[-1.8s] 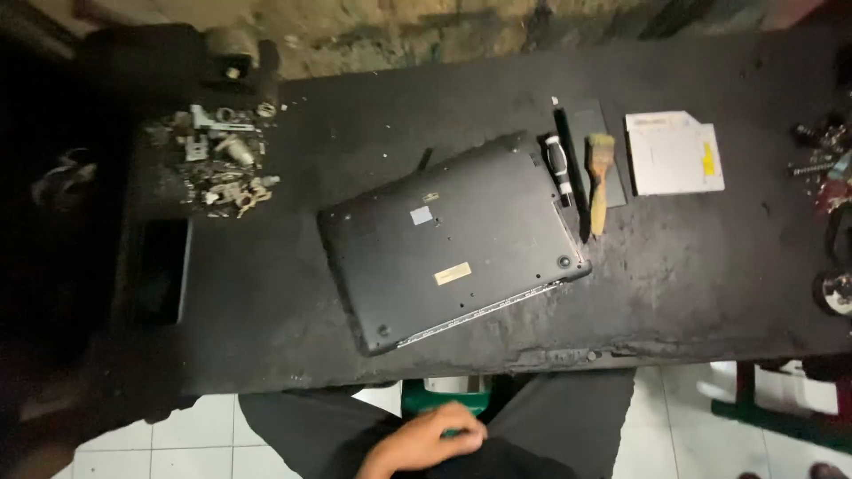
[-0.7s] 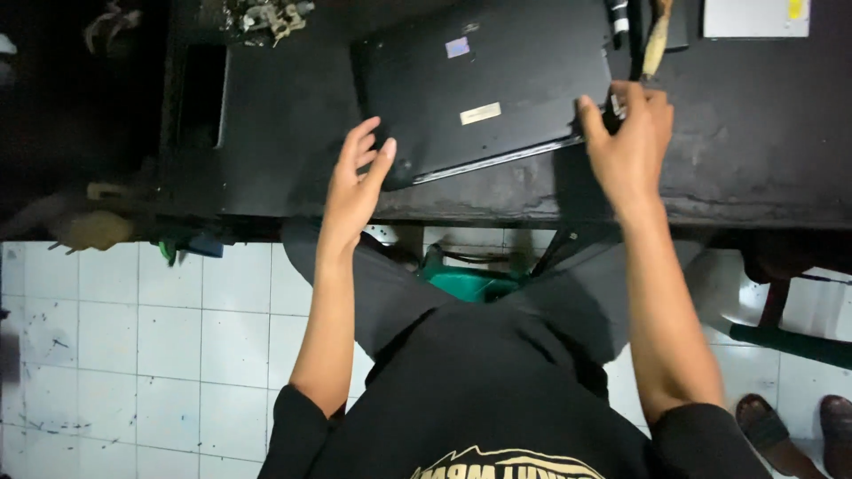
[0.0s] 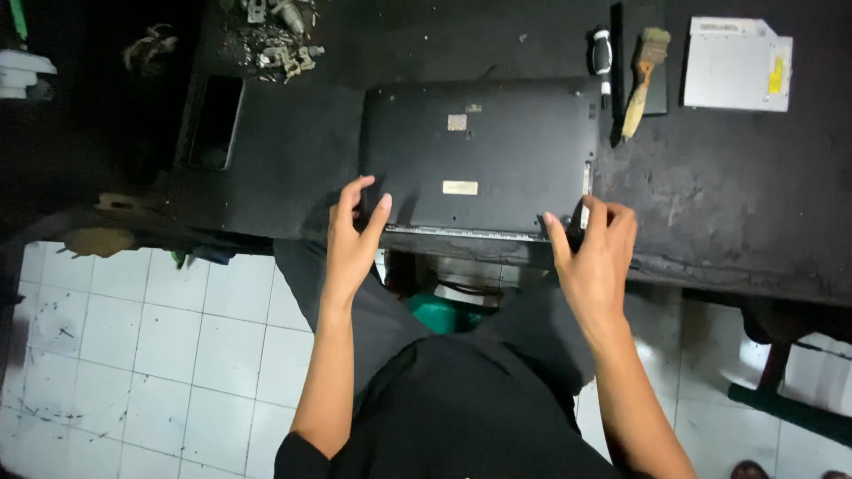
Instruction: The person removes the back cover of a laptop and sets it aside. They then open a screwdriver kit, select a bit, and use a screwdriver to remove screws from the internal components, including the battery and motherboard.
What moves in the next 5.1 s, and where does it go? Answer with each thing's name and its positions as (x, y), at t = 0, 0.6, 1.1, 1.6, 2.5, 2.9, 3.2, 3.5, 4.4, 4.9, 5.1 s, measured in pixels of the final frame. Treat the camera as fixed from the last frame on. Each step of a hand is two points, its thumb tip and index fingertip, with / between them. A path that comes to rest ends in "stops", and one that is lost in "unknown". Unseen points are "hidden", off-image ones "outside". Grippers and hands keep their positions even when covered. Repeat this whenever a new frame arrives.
black laptop back cover: (479, 157) (478, 153) (482, 150) (472, 126) outside (488, 19) (476, 16) outside (829, 144) (770, 145) (754, 147)
flat black laptop battery: hidden hidden hidden hidden (483, 121) (469, 134) (497, 141) (508, 144) (528, 140) stops
left hand: (391, 202)/(373, 181) (400, 207)/(378, 175) (386, 178)/(384, 160) (411, 219)/(399, 149) (390, 25)/outside (426, 70)/(454, 34) (404, 50)/(441, 12) (391, 13)/outside (509, 127)/(512, 95) (518, 146)/(513, 93) (515, 145)/(507, 93)
right hand: (549, 219)/(586, 203) (549, 221)/(584, 205) (578, 213)/(583, 222) (567, 177)/(574, 175) (515, 130)/(543, 115) (469, 129)/(462, 98) (487, 141)/(493, 97) (496, 138)/(517, 90) (842, 246)/(821, 212) (788, 233)/(762, 270) (770, 247)/(724, 270)

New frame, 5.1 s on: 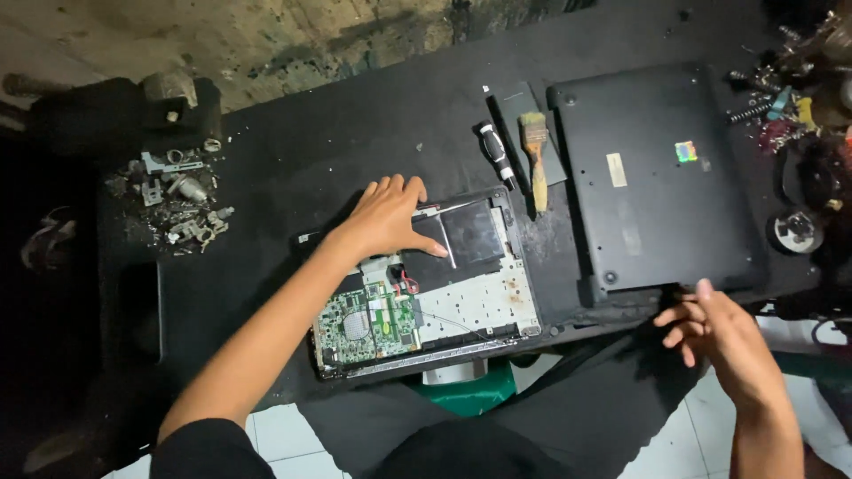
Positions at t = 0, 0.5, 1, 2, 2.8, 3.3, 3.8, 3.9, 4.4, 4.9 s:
laptop body: (423, 282) (405, 289) (389, 340) (429, 273) stops
flat black laptop battery: (457, 245) (447, 256) (384, 283) (370, 311) (378, 315) (378, 314) (379, 310) (379, 308) (378, 311) (380, 316)
left hand: (444, 256)/(419, 206) (434, 253)/(399, 224) (355, 300)/(347, 265) (409, 362)/(426, 364) (344, 366)/(327, 324) (363, 359)/(332, 304) (367, 345)/(339, 292) (362, 337)/(335, 290) (340, 304)/(331, 296) (344, 317)/(338, 312)
right hand: (700, 280)/(670, 305) (498, 387)/(492, 390) (441, 402)/(443, 375) (415, 209)/(419, 190) (421, 326)/(448, 318) (422, 326)/(438, 317) (426, 322)/(438, 314) (425, 322)/(437, 315) (411, 332)/(417, 312) (408, 341)/(409, 321)

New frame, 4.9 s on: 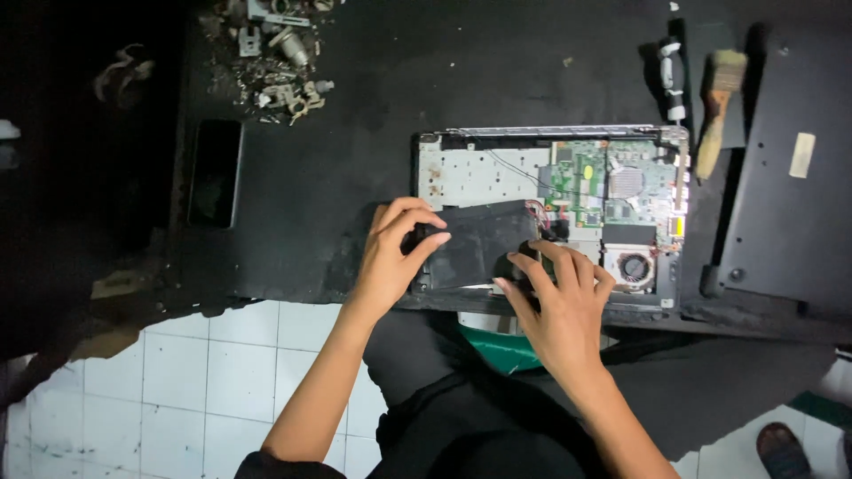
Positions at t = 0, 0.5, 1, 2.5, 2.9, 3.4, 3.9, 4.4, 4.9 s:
flat black laptop battery: (483, 245) (474, 239) (487, 233) (498, 233) stops
black and white screwdriver: (672, 80) (672, 80) (672, 80) (672, 80) (672, 80) (672, 80) (672, 80) (672, 80) (661, 64)
left hand: (446, 235)/(441, 227) (445, 219)/(440, 213) (485, 289)/(491, 238) (494, 305)/(504, 249) (494, 305)/(504, 251) (495, 306)/(503, 243) (493, 306)/(507, 253) stops
right hand: (505, 280)/(514, 259) (483, 277)/(487, 254) (521, 289)/(518, 267) (514, 311)/(519, 265) (510, 310)/(512, 261) (512, 312)/(510, 267) (515, 310)/(509, 271) (623, 187)/(641, 171) (660, 79)/(689, 52)

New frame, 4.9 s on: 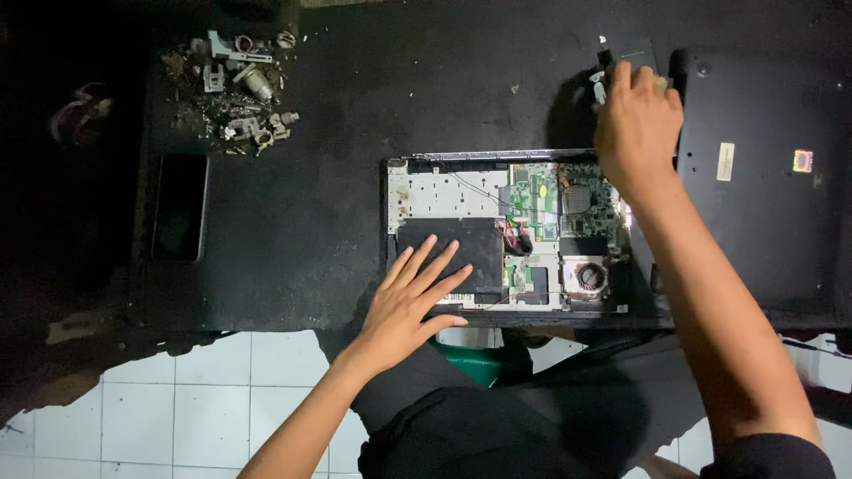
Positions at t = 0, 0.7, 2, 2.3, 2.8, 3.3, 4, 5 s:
black and white screwdriver: (599, 90) (502, 247) (420, 287) (408, 285) (402, 221) (374, 207) (346, 212) (393, 231)
wooden-handled paintbrush: (660, 85) (660, 85) (760, 83) (742, 126) stops
dark gray screwdriver kit sleeve: (635, 64) (635, 64) (635, 64) (658, 80) (487, 244) (442, 263) (419, 259) (506, 219)
left hand: (464, 317)/(472, 266) (472, 317)/(466, 253) (422, 294)/(436, 283) (408, 287)/(425, 293) (434, 223)/(462, 192) (371, 207)/(425, 213) (329, 212)/(386, 209) (378, 205)/(402, 201)
right hand: (599, 103)/(621, 79) (528, 255)/(502, 219) (618, 124)/(698, 113) (627, 115)/(674, 119) (492, 308)/(516, 243) (504, 322)/(503, 279) (486, 295)/(481, 256) (578, 232)/(580, 219)

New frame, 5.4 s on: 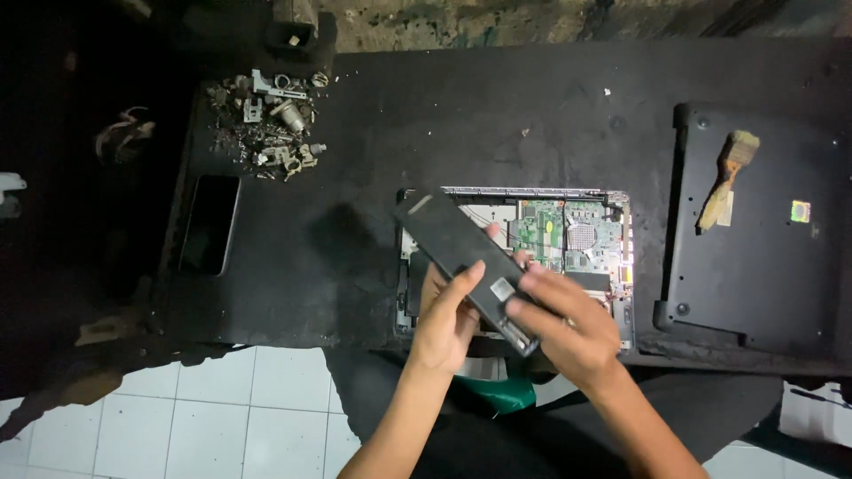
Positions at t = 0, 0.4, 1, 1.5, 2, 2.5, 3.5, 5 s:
dark gray screwdriver kit sleeve: (462, 263) (444, 260) (381, 250) (487, 313) (489, 313) (467, 304) (471, 304) (467, 280)
screwdriver bit tray: (519, 333) (534, 289) (590, 259) (537, 309) (531, 327) (511, 311) (514, 317) (510, 283)
left hand: (480, 262)/(479, 233) (471, 269)/(447, 225) (415, 258)/(401, 230) (527, 312)/(523, 290) (496, 335)/(539, 293) (486, 323)/(511, 281) (481, 322)/(520, 289) (488, 283)/(503, 265)
right hand: (529, 302)/(511, 304) (523, 304)/(510, 290) (638, 254)/(629, 232) (547, 259)/(548, 235) (578, 278)/(560, 253) (553, 297)/(554, 275) (565, 290)/(557, 283) (534, 321)/(526, 296)

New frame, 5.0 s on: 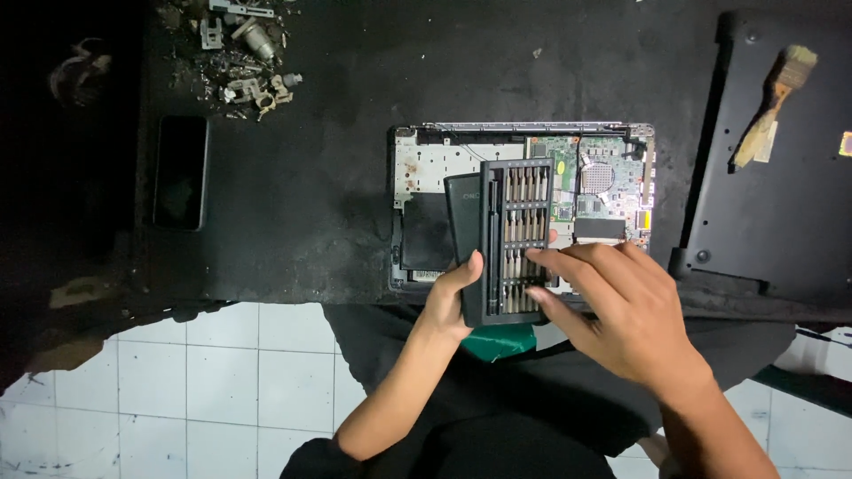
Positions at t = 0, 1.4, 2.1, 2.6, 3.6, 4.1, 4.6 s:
black and white screwdriver: hidden hidden hidden hidden (458, 264) (364, 201) (274, 140)
dark gray screwdriver kit sleeve: (466, 239) (482, 267) (406, 220) (419, 215) (439, 230) (408, 224) (312, 182)
screwdriver bit tray: (515, 242) (530, 247) (610, 187) (576, 219) (514, 221) hidden hidden
left hand: (490, 243)/(508, 221) (504, 258)/(511, 235) (381, 207)/(382, 197) (415, 196)/(407, 199) (445, 221)/(424, 200) (418, 237)/(413, 202) (337, 174)/(273, 135)
right hand: (542, 284)/(534, 257) (557, 203)/(527, 227) (666, 190)/(632, 216) (629, 218)/(598, 260) (518, 264)/(517, 228) (550, 265)/(558, 244) (548, 262)/(535, 258)

